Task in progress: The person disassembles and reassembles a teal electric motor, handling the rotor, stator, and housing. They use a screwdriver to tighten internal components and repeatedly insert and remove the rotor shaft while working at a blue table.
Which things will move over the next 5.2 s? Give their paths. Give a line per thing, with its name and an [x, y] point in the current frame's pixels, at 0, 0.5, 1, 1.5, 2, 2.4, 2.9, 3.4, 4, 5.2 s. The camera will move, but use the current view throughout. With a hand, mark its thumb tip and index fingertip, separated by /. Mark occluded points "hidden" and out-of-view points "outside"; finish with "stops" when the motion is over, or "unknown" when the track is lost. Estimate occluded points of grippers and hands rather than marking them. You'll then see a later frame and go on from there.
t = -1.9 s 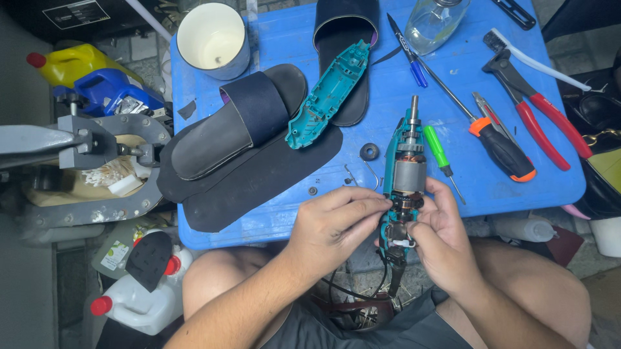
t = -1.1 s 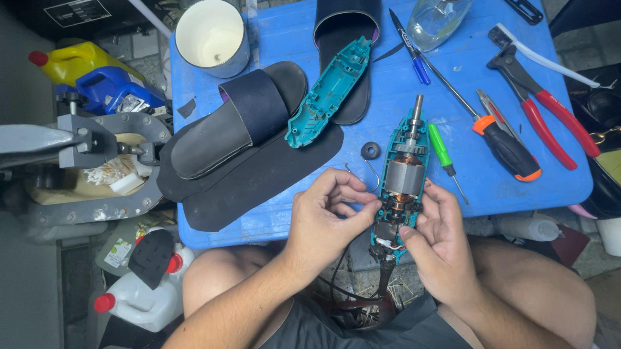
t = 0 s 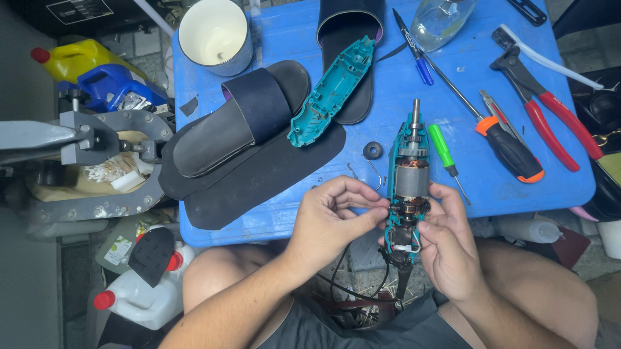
teal rotary tool body with exposed motor: [408, 192] [419, 201] [426, 201] [445, 189] [436, 187] [425, 192] stops
small black brush cap: [314, 189] [314, 189] [314, 189] [314, 189] [364, 199] [412, 209] [414, 212] hidden hidden hidden
left hand: [380, 212]/[374, 199] [399, 227]/[393, 214] [377, 204]/[377, 190] [309, 186]/[312, 174] [370, 208]/[364, 191] [407, 216]/[401, 194] [408, 223]/[403, 200] [400, 213]/[394, 202] [395, 213]/[385, 202] [388, 210]/[391, 197]
right hand: [423, 224]/[424, 185] [412, 219]/[422, 195] [421, 216]/[426, 195] [443, 198]/[443, 183] [438, 198]/[435, 181] [426, 207]/[426, 186] [422, 207]/[430, 185] [430, 211]/[434, 186] [416, 215]/[438, 187] [412, 219]/[442, 192]

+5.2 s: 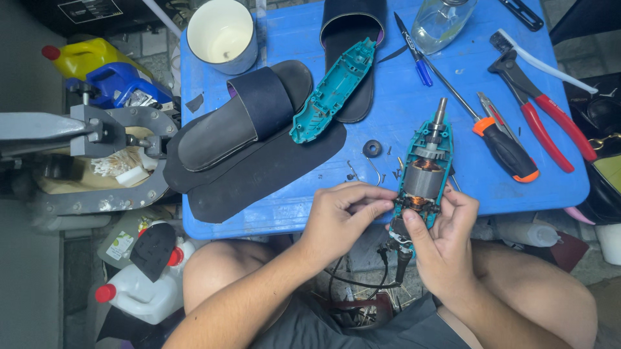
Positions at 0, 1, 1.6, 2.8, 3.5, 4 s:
teal rotary tool body with exposed motor: [420, 192] [408, 192] [409, 192] [398, 191] [391, 203] [389, 221]
left hand: [385, 206]/[388, 193] [379, 200]/[382, 191] [380, 207]/[379, 196] [371, 202]/[373, 194] [367, 186]/[391, 179] [339, 153]/[362, 151]
right hand: [408, 215]/[437, 190] [426, 214]/[428, 189] [423, 214]/[426, 189] [418, 217]/[416, 189] [413, 224]/[405, 196] [421, 228]/[401, 209]

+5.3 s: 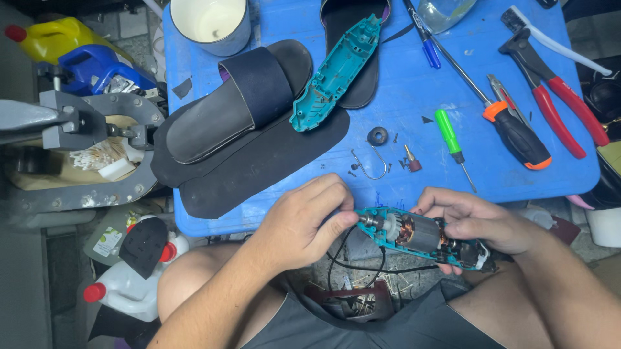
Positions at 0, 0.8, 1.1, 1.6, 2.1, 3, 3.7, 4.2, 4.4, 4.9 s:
teal rotary tool body with exposed motor: [425, 238] [399, 232] [391, 227] [380, 221] [380, 222] [377, 226] [381, 221] [381, 221] [376, 225] [380, 222]
left hand: [357, 218]/[340, 212] [321, 168]/[320, 190] [321, 170]/[322, 177] [304, 158]/[305, 173] [303, 158]/[304, 176] [302, 157]/[301, 180] [309, 161]/[304, 177] [309, 160]/[305, 177] [308, 157]/[299, 193] [308, 154]/[301, 187]
right hand: [447, 226]/[415, 222] [427, 215]/[395, 218] [423, 219]/[388, 211] [431, 224]/[390, 203] [432, 226]/[391, 205] [427, 227]/[392, 207] [432, 226]/[393, 203] [432, 227]/[392, 202] [428, 229]/[392, 206] [428, 229]/[392, 203]

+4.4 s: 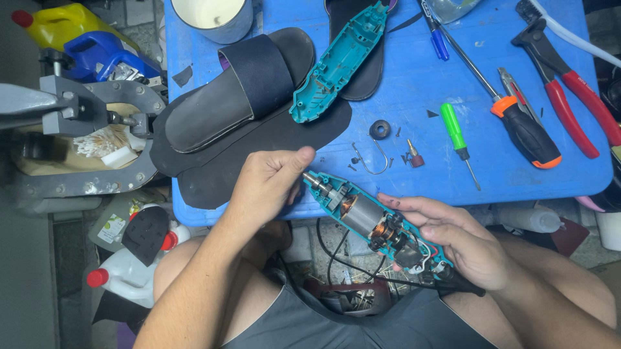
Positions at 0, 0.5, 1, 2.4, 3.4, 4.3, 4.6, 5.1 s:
teal rotary tool body with exposed motor: [373, 221] [377, 217] [380, 218] [380, 217] [381, 230] [403, 186] [404, 187] [396, 187]
left hand: [306, 149]/[295, 186] [305, 146]/[298, 179] [304, 152]/[304, 181] [313, 152]/[312, 180] [334, 159]/[318, 177] [390, 215]/[373, 205] [389, 215]/[376, 213] [381, 207]/[366, 213]
right hand: [426, 227]/[391, 201] [426, 226]/[391, 199] [425, 225]/[394, 200] [406, 245]/[387, 195] [389, 251]/[371, 206] [416, 205]/[397, 164] [413, 212]/[406, 162] [415, 213]/[406, 162]

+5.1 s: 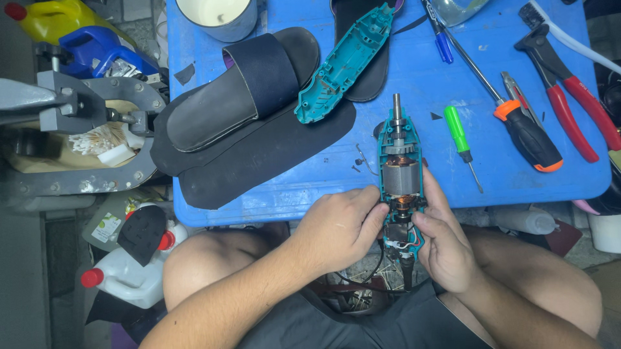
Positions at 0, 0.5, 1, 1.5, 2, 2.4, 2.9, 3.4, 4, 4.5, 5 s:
teal rotary tool body with exposed motor: [401, 188] [404, 185] [435, 165] [390, 196] [279, 177] [278, 175] [279, 177] [285, 183] [305, 196] [337, 204] [352, 212]
teal and black housing half: [344, 65] [344, 65] [344, 65] [344, 65] [344, 65] [344, 65] [344, 65] [343, 64] [397, 86] [409, 162] [400, 164]
left hand: [386, 208]/[371, 215] [391, 203]/[370, 220] [398, 234]/[386, 233] [348, 190]/[380, 173] [246, 176]/[307, 170] [223, 184]/[283, 167] [230, 178]/[288, 163] [240, 181]/[292, 163] [272, 192]/[309, 166] [331, 217]/[328, 169] [347, 223]/[342, 174]
right hand: [419, 215]/[409, 163] [424, 214]/[410, 158] [443, 204]/[442, 142] [410, 239]/[393, 166] [346, 235]/[347, 197] [340, 258]/[329, 244] [348, 235]/[338, 234] [351, 66]/[350, 64] [406, 88]/[401, 89] [427, 173]/[421, 139] [377, 190]/[403, 130]

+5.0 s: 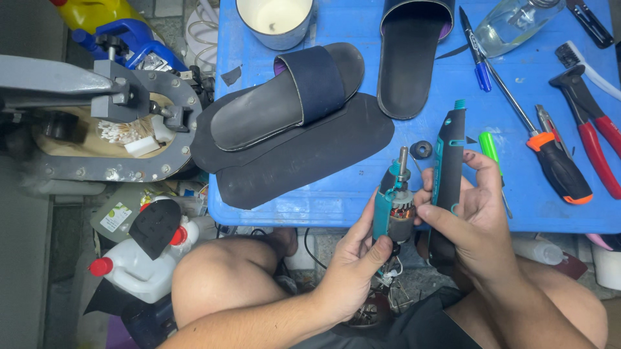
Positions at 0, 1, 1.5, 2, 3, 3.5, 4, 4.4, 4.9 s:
teal rotary tool body with exposed motor: [394, 228] [393, 228] [397, 248] [402, 246] [394, 257] [388, 249] [389, 226] [406, 251] [397, 247]
teal and black housing half: [447, 186] [455, 191] [499, 192] [505, 194] [496, 206] [487, 210] [462, 216] [492, 179] [467, 124]
left hand: [391, 239]/[382, 190] [376, 231]/[397, 198] [382, 254]/[408, 221] [391, 260]/[407, 212] [364, 232]/[409, 243] [359, 221]/[407, 237] [393, 245]/[394, 203] [417, 295]/[416, 223] [407, 288]/[400, 216]
right hand: [423, 209]/[451, 154] [438, 216]/[462, 163] [482, 211]/[511, 166] [489, 218]/[516, 171] [483, 233]/[502, 177] [470, 238]/[497, 178] [449, 243]/[480, 172] [463, 194]/[485, 148] [446, 165]/[442, 149]

